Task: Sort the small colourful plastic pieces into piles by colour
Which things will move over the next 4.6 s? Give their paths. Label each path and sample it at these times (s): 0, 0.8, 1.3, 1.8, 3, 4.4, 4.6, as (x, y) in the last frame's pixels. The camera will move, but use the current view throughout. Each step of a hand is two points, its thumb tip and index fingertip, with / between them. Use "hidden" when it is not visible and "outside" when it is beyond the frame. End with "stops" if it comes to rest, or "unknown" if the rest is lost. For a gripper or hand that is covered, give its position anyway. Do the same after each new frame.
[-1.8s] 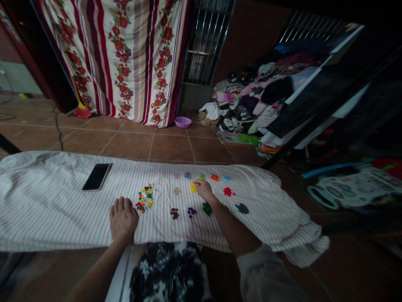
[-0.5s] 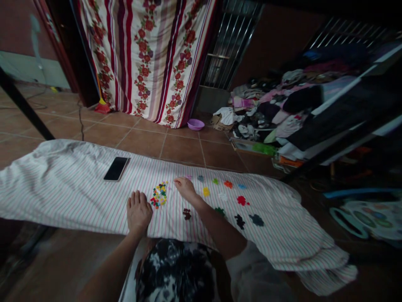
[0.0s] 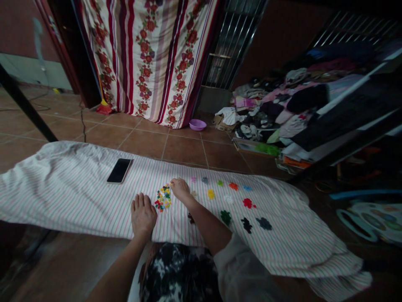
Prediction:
small yellow plastic piece: (170, 185) (186, 183) (206, 188) (214, 193) hidden hidden hidden
right hand: (173, 185)/(170, 184) (185, 184)/(182, 184) (207, 190)/(203, 188) (218, 194)/(213, 192) (212, 199)/(211, 190) (220, 213)/(215, 206) (234, 216)/(228, 207)

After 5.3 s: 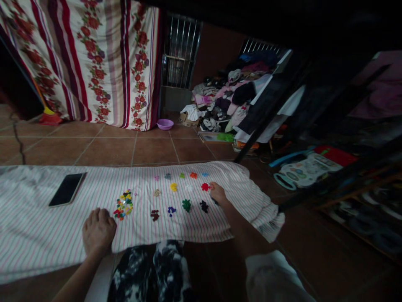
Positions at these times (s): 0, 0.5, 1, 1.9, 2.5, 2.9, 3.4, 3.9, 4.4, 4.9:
heap of mixed-colour plastic pieces: (124, 206) (124, 206) (124, 206) (124, 206) (124, 206) (124, 206) (124, 206) (124, 206) (123, 204) (127, 197)
left hand: (108, 217)/(108, 215) (108, 217)/(107, 213) (106, 219)/(105, 210) (107, 246)/(109, 233) (107, 247)/(109, 239) (109, 244)/(111, 242) (115, 240)/(120, 234) (125, 226)/(109, 215) (129, 210)/(116, 198) (138, 199)/(135, 187)
right hand: (211, 188)/(208, 185) (210, 192)/(203, 189) (182, 219)/(173, 216) (177, 214)/(171, 206) (176, 214)/(170, 206) (170, 211)/(164, 204) (168, 210)/(164, 209) (168, 212)/(161, 208) (152, 235)/(144, 236) (150, 238)/(145, 240)

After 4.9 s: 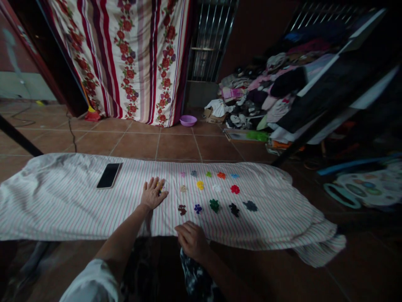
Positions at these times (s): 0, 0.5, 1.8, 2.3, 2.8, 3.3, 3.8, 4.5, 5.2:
heap of mixed-colour plastic pieces: (157, 190) hidden hidden (160, 197) (163, 195) stops
small brown plastic piece: hidden hidden hidden hidden hidden hidden (170, 189) (188, 203) (185, 207)
left hand: (166, 193)/(163, 181) (162, 198)/(166, 194) (165, 201)/(170, 197) (161, 204)/(154, 192) (160, 200)/(160, 193) (150, 204)/(151, 196) stops
right hand: (179, 232)/(174, 233) (181, 232)/(175, 233) (184, 229)/(178, 229) (187, 229)/(180, 227) (190, 217)/(183, 213) (175, 194)/(170, 192) (172, 193)/(169, 193) (190, 205)/(184, 203) (189, 211)/(182, 205)

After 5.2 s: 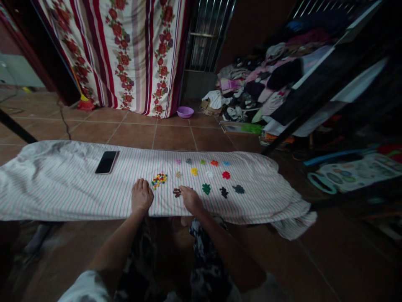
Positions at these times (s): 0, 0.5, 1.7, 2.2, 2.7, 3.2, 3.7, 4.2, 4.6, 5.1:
small green plastic piece: hidden hidden (165, 179) (194, 177) (209, 184) (209, 184) hidden hidden hidden hidden
right hand: (184, 193)/(177, 189) (182, 189)/(177, 187) (167, 183)/(162, 182) (196, 180)/(192, 178) (213, 185)/(207, 183) (212, 186)/(205, 183) (199, 180)/(194, 179) (172, 181)/(167, 179) (169, 179)/(165, 179) (174, 179)/(171, 177)

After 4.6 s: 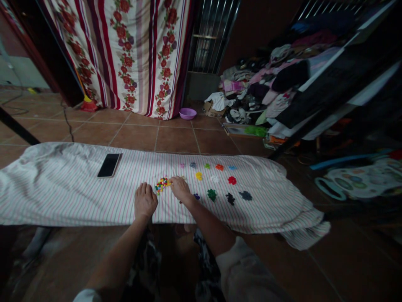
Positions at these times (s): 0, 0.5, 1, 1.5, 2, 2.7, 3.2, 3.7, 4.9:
small yellow plastic piece: (170, 182) (175, 180) (200, 174) (202, 176) (201, 177) hidden hidden hidden hidden
small yellow plastic piece: hidden hidden hidden hidden hidden hidden (168, 184) (172, 181) (203, 176)
right hand: (173, 184)/(169, 184) (178, 183)/(175, 182) (201, 176)/(198, 175) (205, 177)/(201, 176) (205, 178)/(200, 177) (175, 185)/(171, 185) (169, 186)/(168, 186) (173, 183)/(171, 183) (206, 178)/(201, 175)

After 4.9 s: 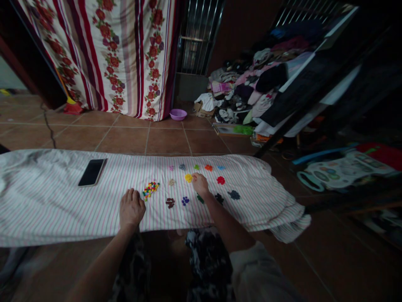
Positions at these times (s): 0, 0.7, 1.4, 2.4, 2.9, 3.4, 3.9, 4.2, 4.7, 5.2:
small yellow plastic piece: hidden hidden (158, 185) (185, 175) (191, 176) (190, 176) hidden hidden hidden hidden
small yellow plastic piece: hidden hidden hidden hidden hidden hidden hidden hidden (157, 187) (182, 177)
right hand: (195, 179)/(191, 177) (181, 178)/(178, 178) (160, 187)/(157, 186) (185, 177)/(183, 176) (193, 176)/(189, 176) (192, 176)/(187, 175) (163, 185)/(159, 185) (159, 187)/(156, 185) (159, 187)/(157, 187) (182, 179)/(179, 179)

